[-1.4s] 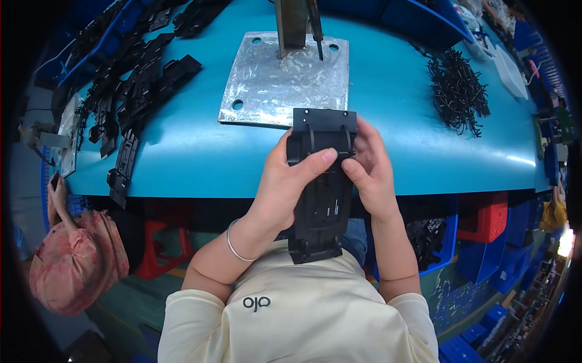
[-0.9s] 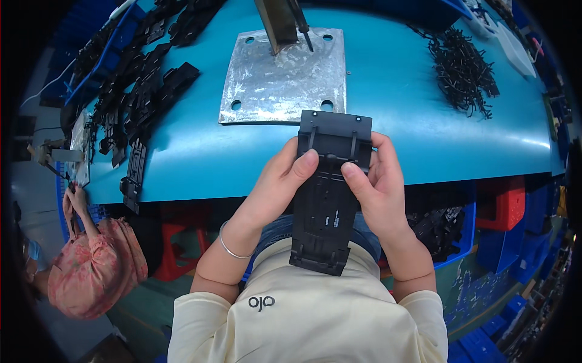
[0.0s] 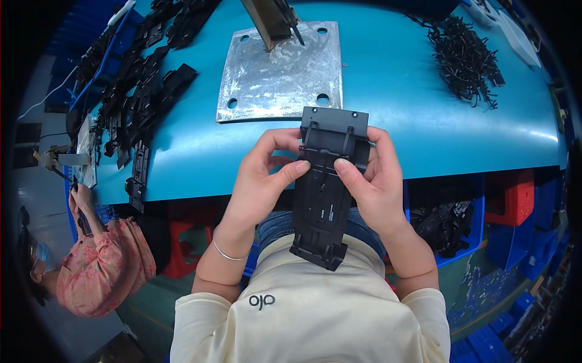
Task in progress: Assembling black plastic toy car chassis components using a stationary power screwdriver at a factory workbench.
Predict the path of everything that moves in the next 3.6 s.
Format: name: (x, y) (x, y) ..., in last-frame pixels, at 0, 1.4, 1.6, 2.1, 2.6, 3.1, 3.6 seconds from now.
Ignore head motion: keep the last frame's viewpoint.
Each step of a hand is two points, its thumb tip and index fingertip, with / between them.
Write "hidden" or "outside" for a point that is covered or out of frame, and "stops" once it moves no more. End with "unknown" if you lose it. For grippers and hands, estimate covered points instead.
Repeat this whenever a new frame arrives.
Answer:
black toy car chassis: (326, 188) (343, 140) (330, 144) (317, 167) (305, 143) (325, 117) (327, 115)
left hand: (308, 165)/(307, 150) (357, 187)/(340, 121) (364, 197)/(318, 103) (282, 109)/(297, 97) (287, 84)/(306, 86) (304, 64)/(321, 70) (305, 63)/(321, 71)
right hand: (338, 163)/(349, 131) (338, 159)/(367, 117) (331, 175)/(345, 113) (352, 98)/(341, 95) (339, 93)/(341, 98) (350, 65)/(353, 71) (356, 64)/(347, 66)

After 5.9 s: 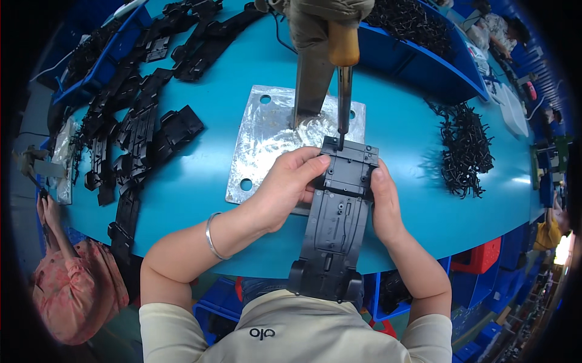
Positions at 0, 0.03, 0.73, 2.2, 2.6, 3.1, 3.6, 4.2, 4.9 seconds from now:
black toy car chassis: (338, 218) (335, 218) (312, 209) (310, 206) (310, 205) (311, 206) (326, 199) (344, 185) (346, 184)
left hand: (326, 156)/(335, 163) (322, 156)/(333, 163) (300, 147)/(311, 154) (300, 143)/(312, 150) (300, 143)/(311, 150) (301, 144)/(311, 148) (321, 137)/(327, 143) (337, 119)/(350, 129) (339, 116)/(351, 129)
right hand: (374, 166)/(358, 159) (370, 167)/(356, 160) (345, 162)/(334, 157) (345, 160)/(334, 156) (344, 162)/(335, 157) (344, 161)/(337, 160) (365, 153)/(349, 153) (387, 136)/(367, 142) (388, 135)/(370, 144)

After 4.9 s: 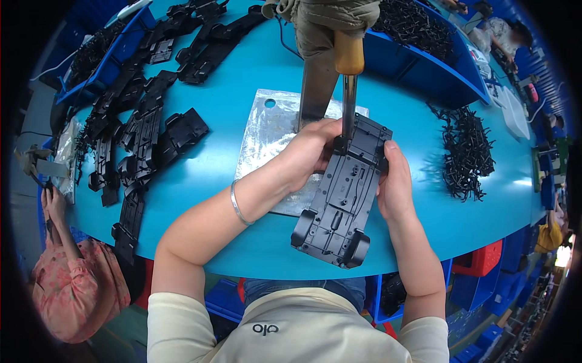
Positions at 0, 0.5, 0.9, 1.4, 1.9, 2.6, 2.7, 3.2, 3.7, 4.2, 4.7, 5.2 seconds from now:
black toy car chassis: (348, 188) (347, 188) (329, 181) (327, 171) (324, 171) (324, 171) (324, 171) (324, 168) (315, 155) stops
left hand: (343, 121)/(354, 133) (345, 121)/(353, 133) (343, 113)/(356, 128) (332, 126)/(341, 141) (331, 133)/(335, 144) (332, 127)/(337, 143) (332, 127)/(337, 143) (322, 138)/(315, 154) (303, 132)/(292, 133) (301, 127)/(287, 128) stops
right hand: (390, 140)/(373, 148) (390, 141)/(372, 147) (384, 144)/(360, 139) (386, 142)/(365, 132) (384, 145)/(362, 133) (383, 145)/(363, 131) (383, 145)/(363, 131) (383, 144)/(364, 130) (369, 147)/(359, 137) stops

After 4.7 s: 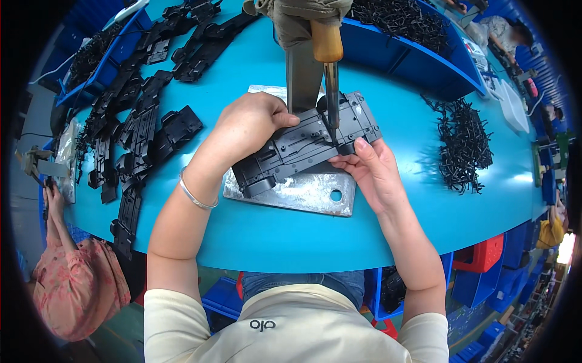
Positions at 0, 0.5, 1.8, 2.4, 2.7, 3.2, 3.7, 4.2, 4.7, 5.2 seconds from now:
black toy car chassis: (305, 144) (305, 143) (359, 264) (370, 275) (414, 276) hidden hidden hidden hidden hidden
black toy car chassis: (140, 138) (140, 138) (140, 138) (140, 138) (140, 138) (140, 138) (162, 163) (200, 260) (304, 269) (281, 278)
black toy car chassis: (171, 138) (171, 138) (171, 138) (171, 138) (171, 138) (171, 138) (192, 155) (172, 195) (171, 189) (171, 189)
small black plastic bracket: hidden hidden hidden hidden hidden hidden (499, 201) (391, 210) (383, 215) (377, 217)
left hand: (292, 120)/(280, 120) (294, 120)/(280, 121) (337, 310)/(371, 249) (345, 326)/(373, 271) (330, 299)/(353, 260) (176, 107)/(158, 95) (198, 156)/(182, 117) (223, 224)/(204, 143) (326, 244)/(311, 178) (238, 210)/(291, 173)
right hand: (363, 137)/(349, 133) (363, 136)/(349, 132) (421, 217)/(411, 206) (413, 265)/(403, 221) (450, 265)/(435, 234) (477, 230)/(485, 219) (495, 207)/(497, 204) (409, 202)/(410, 196) (395, 205)/(395, 203) (391, 198)/(392, 192)

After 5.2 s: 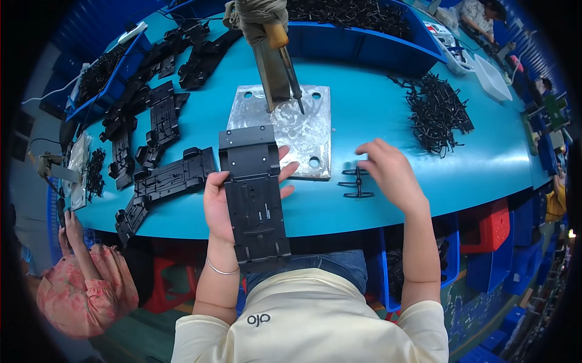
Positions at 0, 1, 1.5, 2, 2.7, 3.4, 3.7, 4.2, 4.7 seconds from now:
black toy car chassis: (255, 200) (299, 226) (297, 226) (300, 228) (297, 231) (301, 233) (300, 233) (312, 233) (302, 225)
small black plastic bracket: (357, 182) (312, 208) (314, 204) (317, 205) (315, 205) (321, 204) (322, 202) (335, 204) (327, 192)
left hand: (227, 170)/(270, 143) (291, 188)/(316, 185) (295, 191)/(313, 181) (320, 215)/(315, 183) (331, 212)/(319, 182) (339, 212)/(327, 182) unknown
right hand: (368, 163)/(367, 156) (333, 193)/(330, 197) (332, 190)/(328, 195) (331, 189)/(328, 192) (327, 202)/(311, 187) (332, 201)/(323, 187) (330, 198)/(324, 186) (349, 197)/(349, 189) (338, 202)/(338, 200)

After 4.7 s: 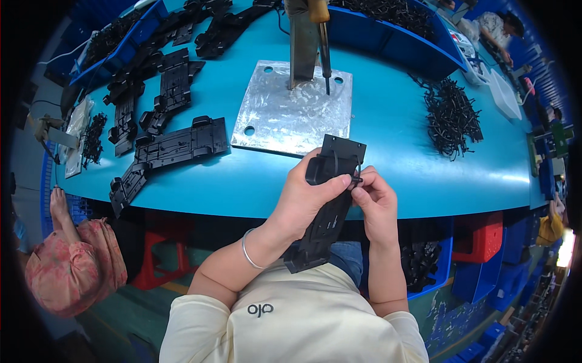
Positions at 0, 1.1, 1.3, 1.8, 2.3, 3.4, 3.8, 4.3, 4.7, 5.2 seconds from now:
black toy car chassis: (326, 205) (325, 207) (322, 204) (325, 200) (336, 199) (332, 212) (327, 215) (326, 214) (329, 210) (345, 200)
small black plastic bracket: (345, 176) (336, 172) (332, 169) (336, 172) (344, 177) (341, 191) (333, 190) (330, 189) (341, 191) hidden
left hand: (349, 176)/(343, 157) (341, 170)/(337, 158) (338, 168)/(333, 156) (337, 170)/(327, 151) (321, 182)/(321, 175) (325, 185)/(330, 159) (312, 185)/(319, 163) (309, 182)/(318, 160) (314, 188)/(342, 171) (354, 221)/(357, 172)
right hand: (353, 189)/(354, 186) (335, 197)/(339, 188) (331, 192)/(348, 170) (332, 187)/(352, 157) (339, 188)/(371, 163) (332, 203)/(357, 169) (326, 203)/(350, 168) (322, 203)/(347, 168) (321, 201)/(353, 169) (329, 211)/(369, 175)

